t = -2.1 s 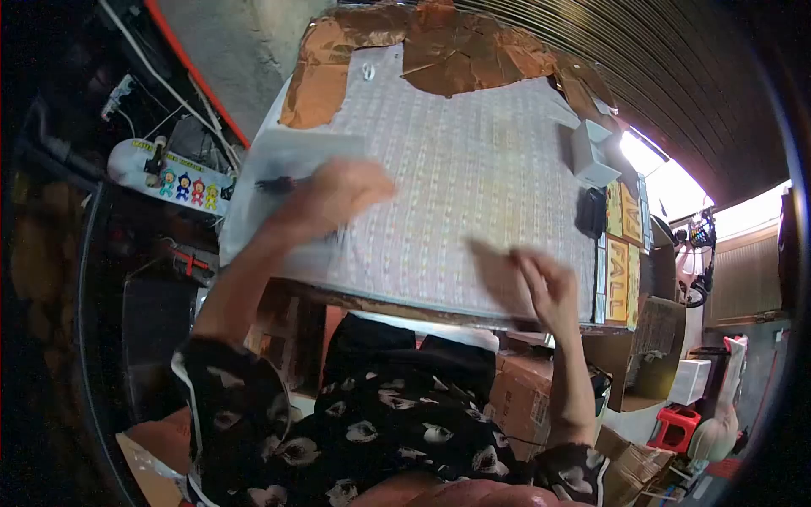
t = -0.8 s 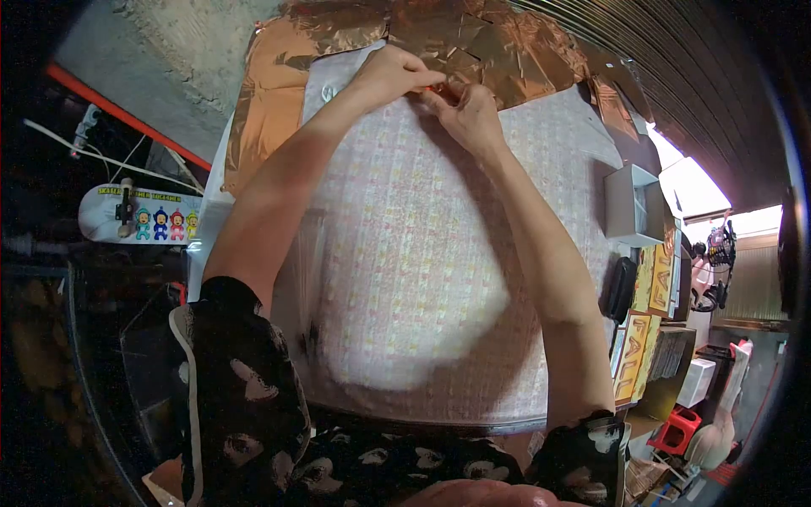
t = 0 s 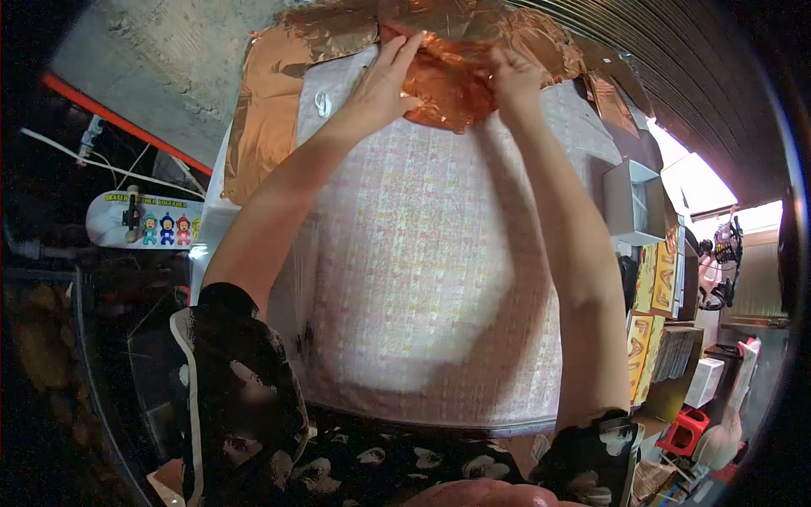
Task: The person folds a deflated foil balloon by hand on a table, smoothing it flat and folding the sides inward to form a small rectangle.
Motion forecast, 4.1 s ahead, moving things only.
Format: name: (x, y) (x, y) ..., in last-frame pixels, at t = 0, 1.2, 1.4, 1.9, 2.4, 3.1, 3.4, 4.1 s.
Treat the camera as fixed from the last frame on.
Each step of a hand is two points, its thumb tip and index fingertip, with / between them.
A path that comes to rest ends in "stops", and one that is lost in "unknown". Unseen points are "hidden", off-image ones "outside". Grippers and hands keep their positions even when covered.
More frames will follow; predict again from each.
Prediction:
copper foil letter A balloon: (454, 46) (439, 283) (435, 331) (440, 257) stops
copper foil letter balloon: (272, 89) (272, 89) (272, 89) (272, 89) (266, 111) stops
left hand: (423, 98)/(427, 40) (364, 58)/(350, 57) (339, 99)/(322, 122) (290, 164)/(288, 159) (246, 177)/(248, 168) (248, 154)/(249, 152) (255, 144)/(250, 150) (242, 156)/(240, 151)
right hand: (486, 49)/(476, 50) (479, 378)/(474, 365) (461, 429)/(461, 391) (428, 348)/(434, 301) (325, 233)/(296, 195) (249, 179)/(267, 179) (249, 177)/(261, 165) (268, 155)/(271, 156)

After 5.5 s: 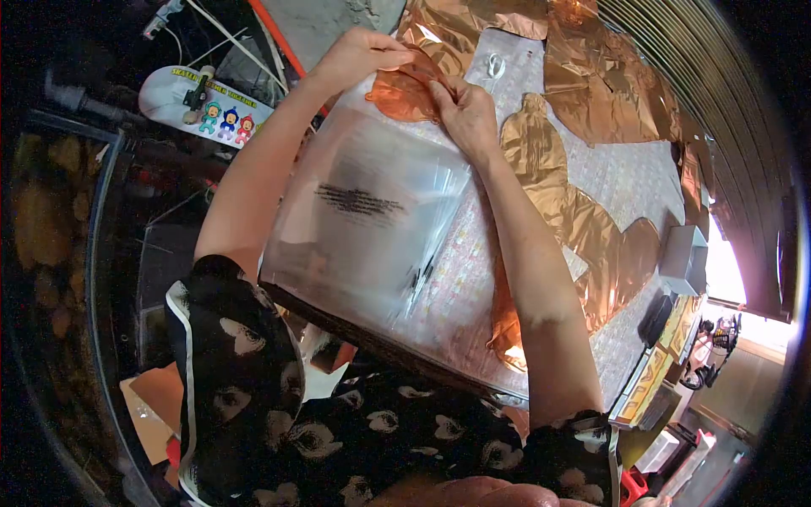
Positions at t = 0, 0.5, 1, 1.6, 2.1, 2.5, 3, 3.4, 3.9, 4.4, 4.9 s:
copper foil letter balloon: (433, 44) (434, 43) (438, 44) (491, 2) (702, 81) (630, 246) (606, 249) (597, 247) (577, 267) (578, 235) (578, 235)
left hand: (411, 60)/(409, 59) (414, 72)/(415, 64) (392, 60)/(404, 44) (452, 63)/(453, 41) (555, 156)/(561, 133) (585, 131)/(579, 115) (569, 86)/(565, 56) (531, 193)/(540, 155) (522, 251)/(532, 211) (521, 253)/(529, 213) (521, 257)/(527, 216)
right hand: (433, 86)/(435, 84) (429, 82)/(435, 88) (446, 79)/(439, 73) outside unknown

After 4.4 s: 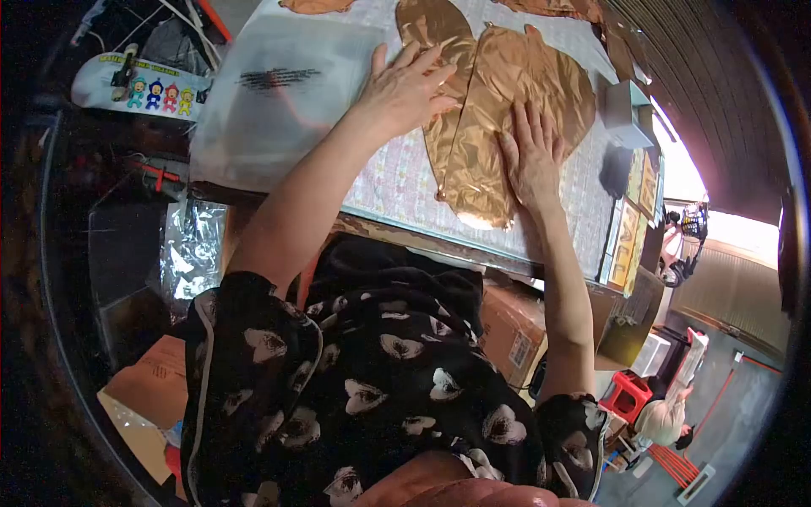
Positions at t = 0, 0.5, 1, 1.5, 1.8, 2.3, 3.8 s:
copper foil letter balloon: (624, 60) (624, 60) (624, 60) (624, 60) (624, 60) (624, 60) (632, 120)
left hand: (448, 98)/(447, 63) (449, 103)/(446, 66) (447, 96)/(450, 55) (473, 132)/(475, 108) (474, 130)/(479, 107) (498, 131)/(495, 98) (659, 140)/(656, 115)
right hand: (503, 135)/(519, 101) (502, 131)/(519, 100) (500, 131)/(517, 100) (499, 133)/(518, 100) (501, 133)/(523, 101) (516, 127)/(536, 104) (676, 158)/(682, 151)

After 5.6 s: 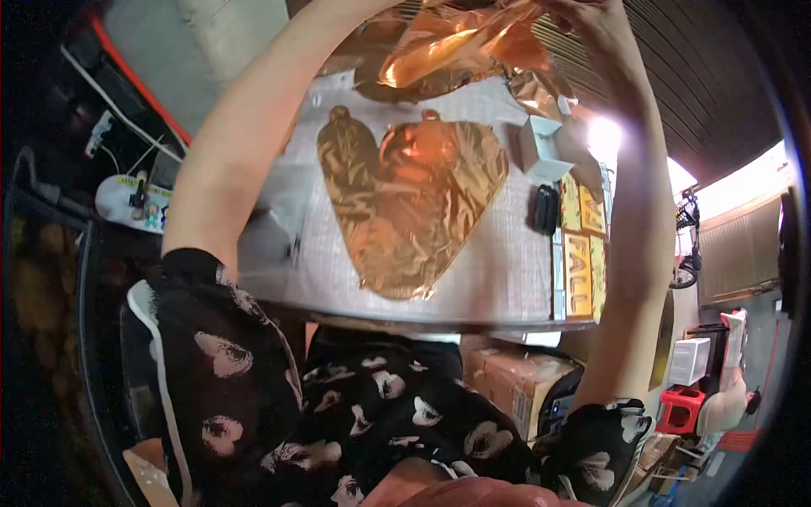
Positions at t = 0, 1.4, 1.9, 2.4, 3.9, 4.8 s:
copper foil letter A balloon: (355, 190) (355, 190) (355, 190) (355, 190) (355, 190) (348, 212)
copper foil letter balloon: hidden (432, 188) (419, 206) (419, 198) stops

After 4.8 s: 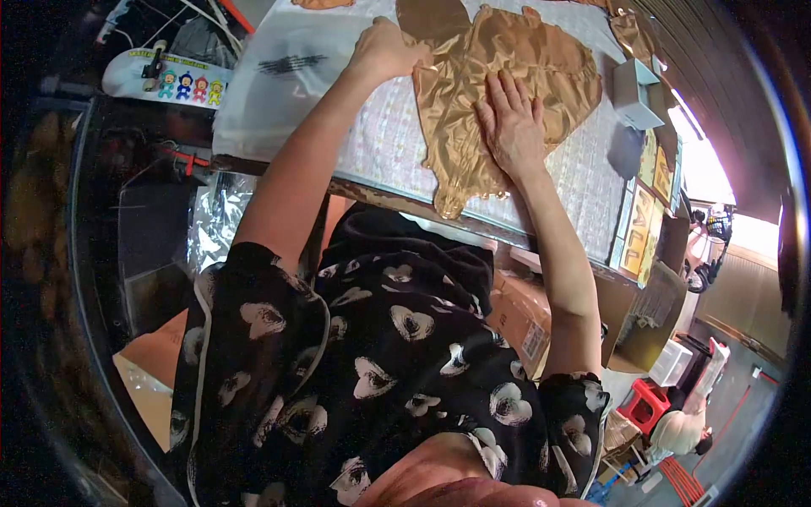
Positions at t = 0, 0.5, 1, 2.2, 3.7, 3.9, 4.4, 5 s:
copper foil letter A balloon: (437, 76) (445, 60) (483, 70) (472, 80) hidden hidden hidden hidden
left hand: (427, 48)/(397, 48) (457, 38)/(442, 17) (478, 42)/(477, 36) (472, 59)/(485, 39) (482, 99)/(484, 37) (480, 99)/(484, 37) (483, 99)/(488, 37) (449, 139)/(469, 80)

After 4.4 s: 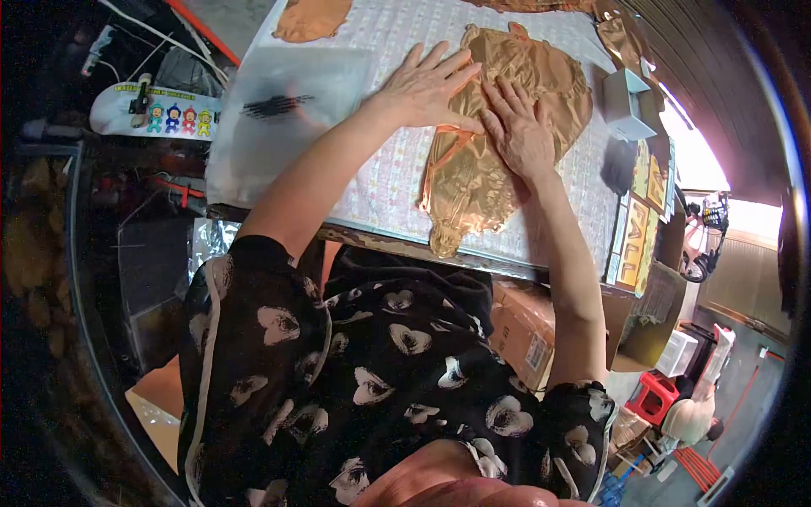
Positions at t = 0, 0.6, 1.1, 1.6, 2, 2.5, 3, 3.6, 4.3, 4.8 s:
left hand: (474, 129)/(475, 62) (442, 177)/(459, 114) (494, 74)/(515, 64) (502, 74)/(513, 67) (502, 66)/(511, 58) (474, 58)/(477, 43) (473, 59)/(476, 45) (506, 79)/(513, 67) (517, 89)/(523, 67) (520, 94)/(522, 67)
right hand: (486, 114)/(489, 83) (487, 114)/(492, 83) (485, 113)/(492, 83) (482, 119)/(494, 87) (468, 145)/(469, 116) (469, 146)/(468, 114) (443, 207)/(424, 170) (478, 158)/(479, 123) (503, 147)/(513, 112) (554, 129)/(558, 107)

